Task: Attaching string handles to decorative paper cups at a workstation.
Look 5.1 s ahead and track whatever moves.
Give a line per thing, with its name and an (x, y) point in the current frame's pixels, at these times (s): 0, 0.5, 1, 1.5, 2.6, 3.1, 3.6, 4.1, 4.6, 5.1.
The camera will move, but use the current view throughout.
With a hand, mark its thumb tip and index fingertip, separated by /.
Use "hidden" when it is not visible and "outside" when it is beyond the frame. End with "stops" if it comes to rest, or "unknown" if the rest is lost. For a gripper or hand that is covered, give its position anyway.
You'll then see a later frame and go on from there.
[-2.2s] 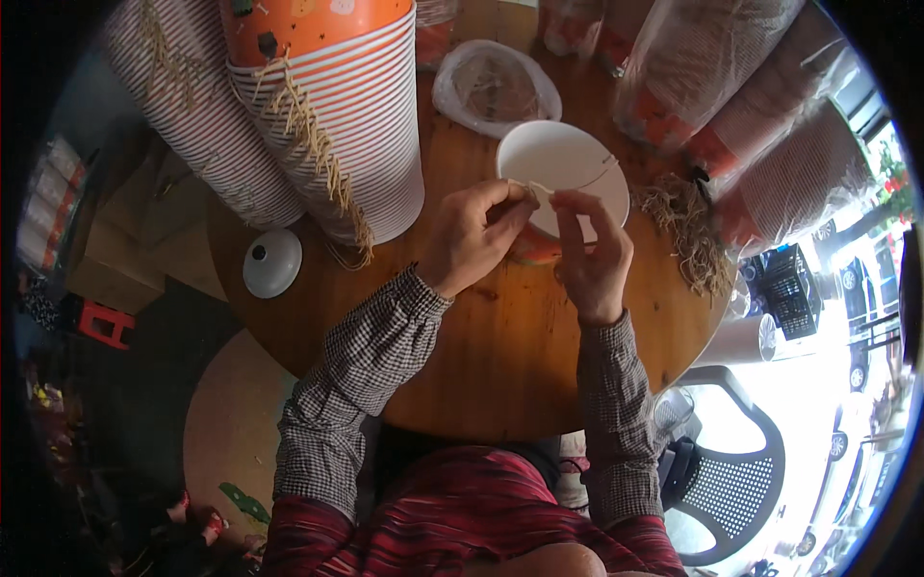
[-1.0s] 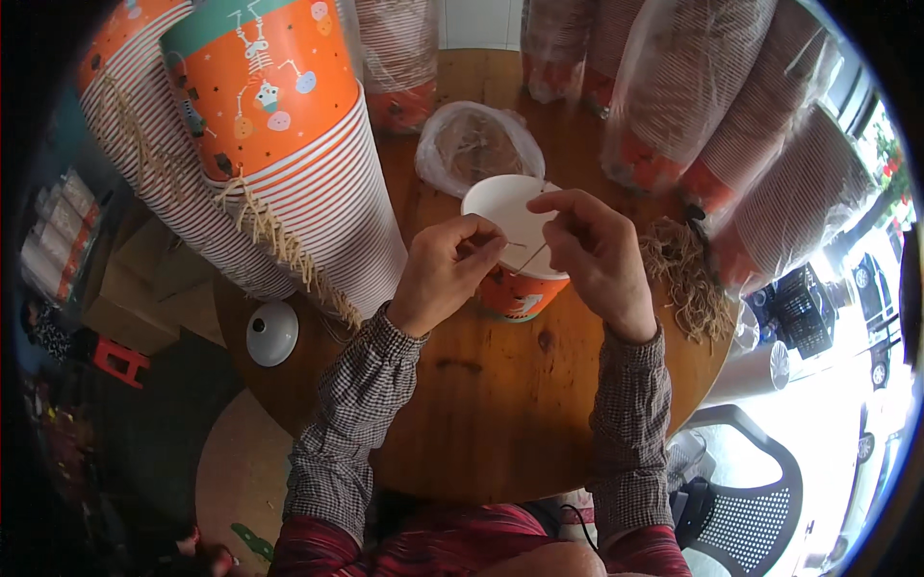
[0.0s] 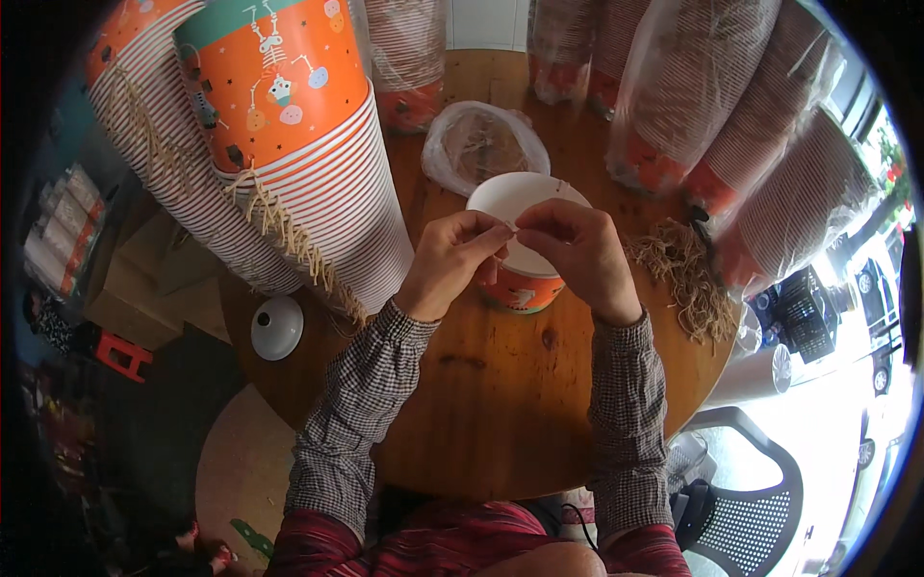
orange paper cup with white interior: (525, 242) (526, 241) (514, 245) (512, 257) stops
tan twine string: (515, 231) (511, 228) (514, 245) (514, 267) (516, 256) (518, 263) (535, 256) (537, 262) (545, 265) (529, 261)
left hand: (506, 226)/(511, 235) (505, 227)/(509, 235) (487, 249)/(487, 250) (486, 267)/(491, 275) (483, 274)/(471, 269) (482, 269)/(498, 271) (500, 295)/(504, 283) (498, 292)/(500, 286) (489, 285)/(489, 282) (495, 290)/(494, 285)
right hand: (527, 236)/(524, 226) (524, 230)/(522, 222) (533, 244)/(533, 240) (529, 269)/(528, 262) (532, 286)/(531, 280) (512, 297)/(512, 288) (520, 291)/(519, 285) (515, 294)/(516, 283) (516, 295)/(516, 284) (509, 294)/(509, 281)

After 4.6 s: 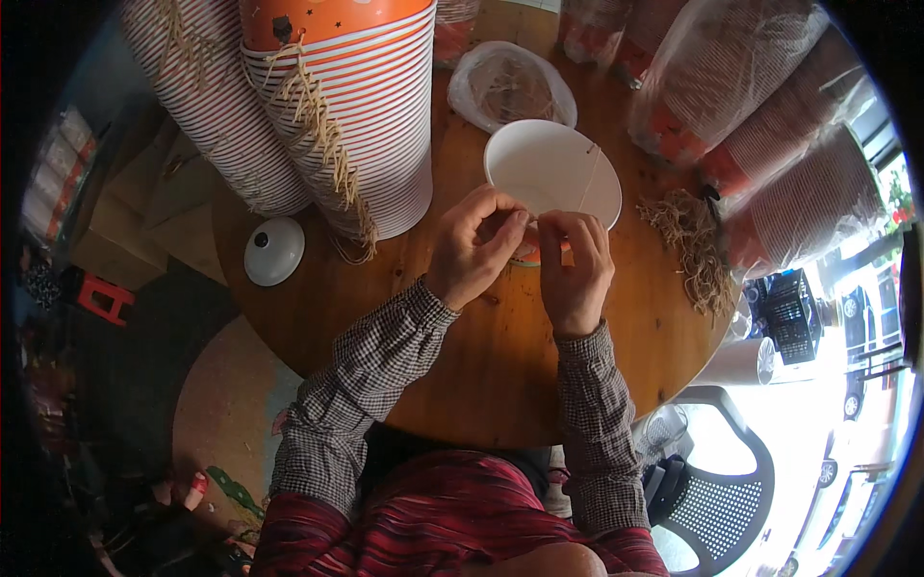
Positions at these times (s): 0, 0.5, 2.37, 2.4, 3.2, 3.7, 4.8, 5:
orange paper cup with white interior: (549, 189) (549, 190) (538, 189) (537, 190) (528, 188) (532, 189) stops
tan twine string: (583, 202) (568, 195) (556, 198) (553, 199) (541, 198) (542, 204) (563, 212) (564, 206)
left hand: (525, 214)/(524, 212) (529, 221)/(528, 216) (525, 228)/(522, 224) (526, 228)/(524, 225) (530, 221)/(538, 227) (527, 234)/(537, 229) (521, 238)/(522, 237) (534, 237)/(532, 232)
right hand: (548, 230)/(551, 217) (542, 227)/(545, 213) (543, 231)/(547, 225) (543, 231)/(547, 225) (540, 237)/(544, 223) (550, 235)/(555, 228) (566, 228)/(572, 225) (566, 227)/(570, 222)

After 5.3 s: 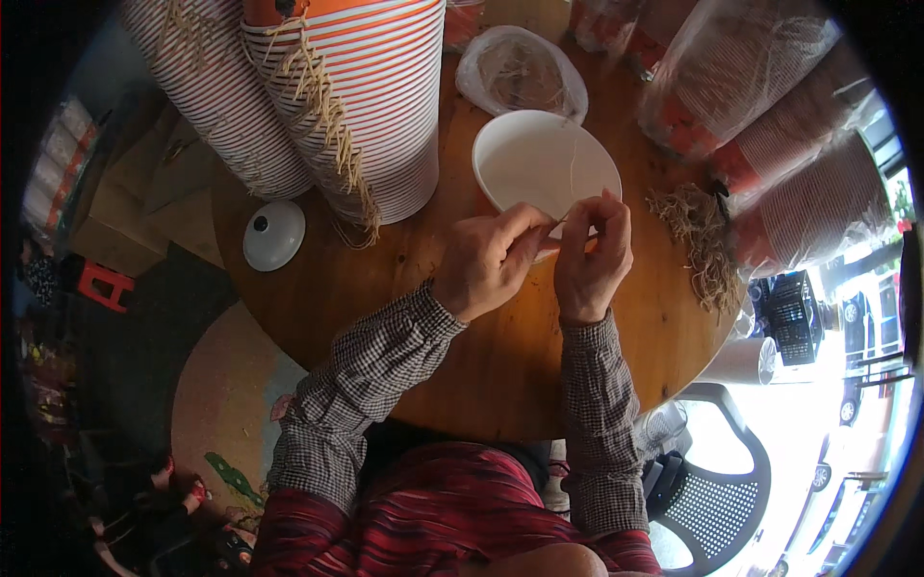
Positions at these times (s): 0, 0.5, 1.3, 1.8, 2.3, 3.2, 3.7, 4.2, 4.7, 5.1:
orange paper cup with white interior: (544, 182) (537, 179) (515, 185) (535, 176) (530, 172) (531, 173) (530, 165) (512, 156) (526, 155) (524, 156)
tan twine string: (569, 195) (570, 183) (568, 230) (608, 208) (588, 184) (586, 192) (596, 176) (544, 218) (558, 203) (567, 198)
left hand: (544, 229)/(546, 220) (552, 234)/(557, 207) (527, 231)/(528, 223) (525, 220)/(526, 212) (528, 220)/(535, 211) (522, 226)/(526, 212) (505, 220)/(519, 184) (489, 211)/(495, 170) (513, 228)/(530, 187) (519, 233)/(538, 194)
right hand: (577, 211)/(583, 206) (574, 215)/(576, 210) (620, 222)/(637, 200) (628, 219)/(608, 228) (542, 241)/(537, 230) (557, 237)/(545, 235) (593, 212)/(589, 203) (551, 226)/(549, 213) (560, 223)/(566, 207) (564, 217)/(573, 205)

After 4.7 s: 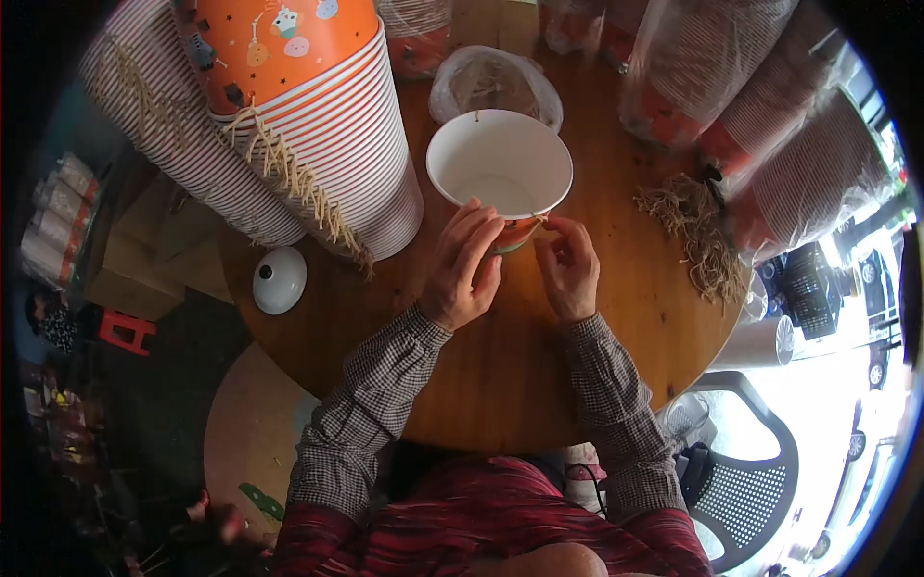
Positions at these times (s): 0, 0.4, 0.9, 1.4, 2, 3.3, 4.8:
orange paper cup with white interior: (500, 179) (497, 181) (482, 183) (487, 182) (498, 194) stops
tan twine string: (540, 219) (547, 214) (550, 202) (556, 202) (573, 214) (572, 228) (571, 223)
left hand: (494, 253)/(501, 214) (500, 257)/(510, 219) (504, 260)/(518, 229) (476, 223)/(470, 205) (494, 239)/(489, 225) (493, 243)/(494, 229) (490, 239)/(489, 223)
right hand: (545, 240)/(548, 223) (546, 234)/(554, 220) (559, 226)/(566, 201) (570, 208)/(559, 208) (582, 215)/(582, 211) (600, 221)/(584, 222) (587, 217)/(576, 225)

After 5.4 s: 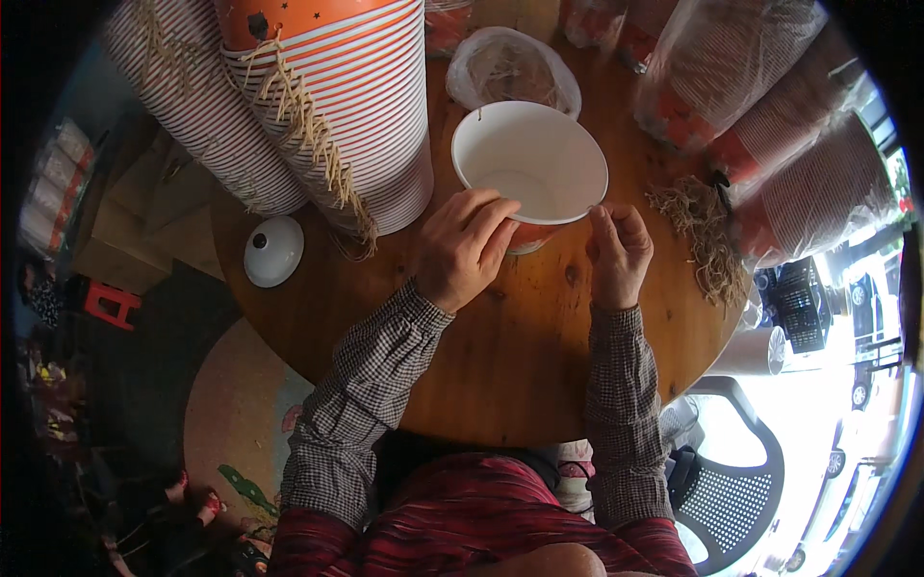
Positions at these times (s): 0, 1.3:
orange paper cup with white interior: (528, 176) (598, 60)
left hand: (512, 220)/(513, 201) (493, 196)/(467, 148)
right hand: (600, 207)/(598, 215) (667, 138)/(656, 142)

